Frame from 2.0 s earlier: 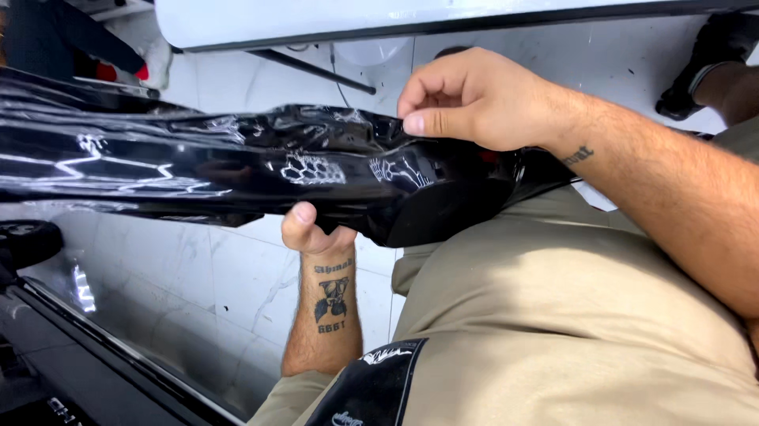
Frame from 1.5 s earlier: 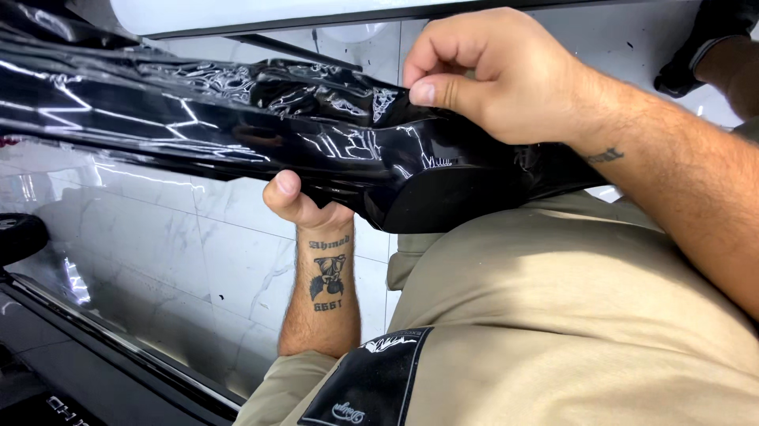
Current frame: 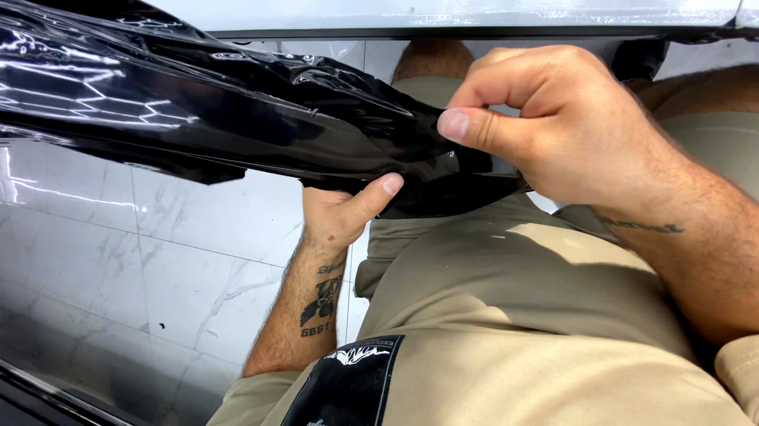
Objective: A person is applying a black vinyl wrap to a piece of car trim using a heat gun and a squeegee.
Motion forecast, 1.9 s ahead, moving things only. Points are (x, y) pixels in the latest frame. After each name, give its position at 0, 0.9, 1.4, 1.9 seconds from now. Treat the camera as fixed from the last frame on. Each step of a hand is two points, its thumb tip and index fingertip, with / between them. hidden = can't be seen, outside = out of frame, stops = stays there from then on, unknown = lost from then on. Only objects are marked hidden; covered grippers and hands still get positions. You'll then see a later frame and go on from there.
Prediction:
black vinyl-wrapped car trim: (243, 116) (222, 93) (134, 107) outside
left hand: (393, 177)/(387, 156) (361, 171)/(358, 139) (437, 179)/(378, 107) (447, 82)/(418, 86)
right hand: (440, 117)/(455, 140) (446, 72)/(439, 96) (426, 105)/(404, 111) (442, 150)/(442, 14)

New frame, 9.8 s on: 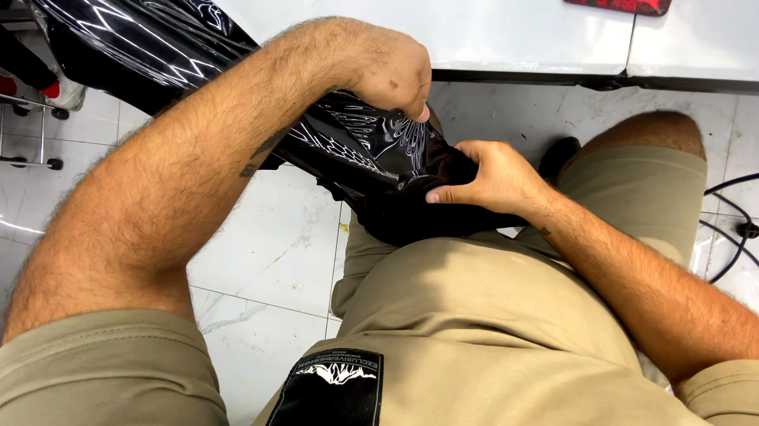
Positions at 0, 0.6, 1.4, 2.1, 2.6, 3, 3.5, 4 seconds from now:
black vinyl-wrapped car trim: (213, 62) (214, 63) (209, 75) (214, 74) (218, 74) (219, 76) stops
left hand: (427, 119)/(413, 120) (426, 118)/(409, 116) (418, 121)/(401, 123) (426, 119)/(408, 122) (427, 120)/(397, 126) (430, 121)/(403, 131) (420, 148)/(397, 133) (418, 142)/(398, 131)
right hand: (429, 198)/(454, 180) (410, 245)/(405, 182) (388, 239)/(395, 152) (438, 151)/(428, 136) (440, 144)/(442, 144) (435, 142)/(439, 149) (438, 134)/(443, 146) (441, 147)/(443, 148)

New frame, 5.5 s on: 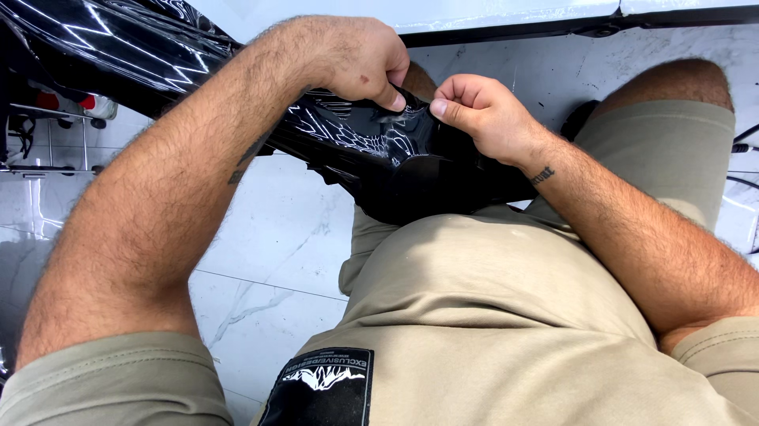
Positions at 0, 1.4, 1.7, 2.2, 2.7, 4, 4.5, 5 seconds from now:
black vinyl-wrapped car trim: (199, 69) (205, 82) (204, 79) (206, 77) (262, 69) (237, 89) (238, 85) (249, 85)
left hand: (399, 107)/(381, 99) (395, 117)/(366, 111) (396, 114)/(374, 105) (401, 113)/(385, 104) unknown
right hand: (433, 103)/(440, 114) (385, 160)/(423, 84) (377, 151)/(422, 89) (384, 128)/(426, 97) (405, 159)/(421, 88) (384, 150)/(398, 135) (388, 151)/(399, 135) (394, 148)/(395, 119)

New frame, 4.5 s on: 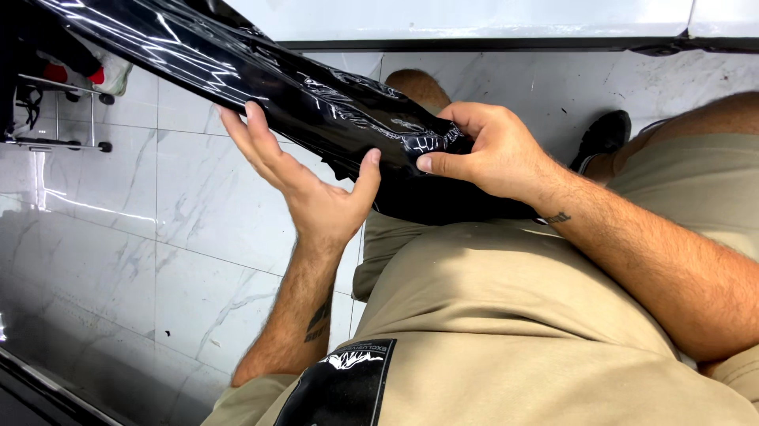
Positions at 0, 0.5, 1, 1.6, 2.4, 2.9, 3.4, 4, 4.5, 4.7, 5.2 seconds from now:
black vinyl-wrapped car trim: (273, 85) (281, 83) (291, 89) (284, 117) (232, 142) (249, 176) (249, 162) (259, 168) (256, 172) (255, 171) (254, 182)
left hand: (374, 146)/(251, 107) (365, 177)/(340, 128) (401, 175)/(391, 138) (363, 181)/(362, 153) (413, 208)/(388, 170) (408, 207)/(394, 190) (373, 159)/(376, 180) (392, 175)/(389, 199) (391, 185)/(387, 208) (393, 184)/(391, 201) (394, 181)/(394, 206)
right hand: (421, 161)/(432, 144) (427, 158)/(430, 127) (452, 123)/(449, 117) (447, 145)/(445, 132) (436, 209)/(443, 181) (424, 229)/(433, 199) (439, 192)/(435, 176) (441, 189)/(438, 176) (446, 188)/(441, 177) (449, 185)/(444, 183) (454, 196)/(448, 195)

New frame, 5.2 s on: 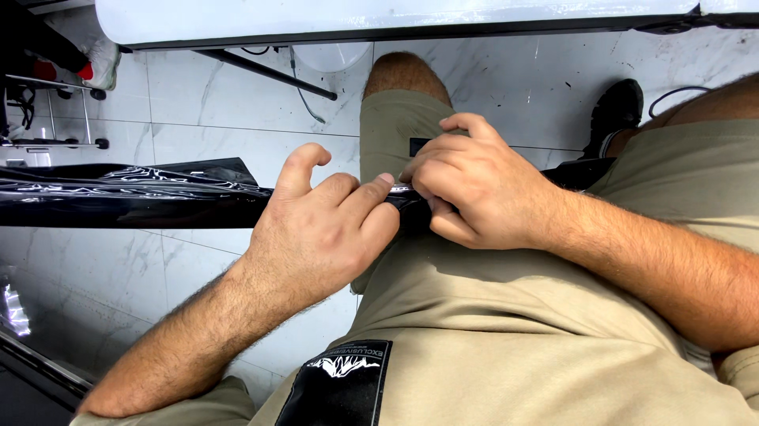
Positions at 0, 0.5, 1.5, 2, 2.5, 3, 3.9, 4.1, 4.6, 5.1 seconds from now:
black vinyl-wrapped car trim: (219, 196) (219, 203) (218, 216) (218, 218) (223, 220) (222, 231) (224, 236) (222, 229) (225, 239) (227, 245)
left hand: (371, 187)/(373, 214) (377, 208)/(369, 235) (382, 217)/(373, 242) (380, 217)/(376, 241) (385, 223)/(378, 240) (388, 236)/(379, 257) (391, 246)/(381, 264) (387, 249)/(379, 264) (393, 259)/(382, 275) (393, 267)/(380, 285)
right hand: (440, 196)/(433, 196) (430, 208)/(427, 197) (435, 214)/(438, 205) (441, 215)/(438, 214) (444, 219)/(438, 199) (434, 219)/(440, 224) (447, 230)/(453, 236) (451, 252)/(461, 253) (440, 235)/(440, 234) (431, 231)/(437, 240)

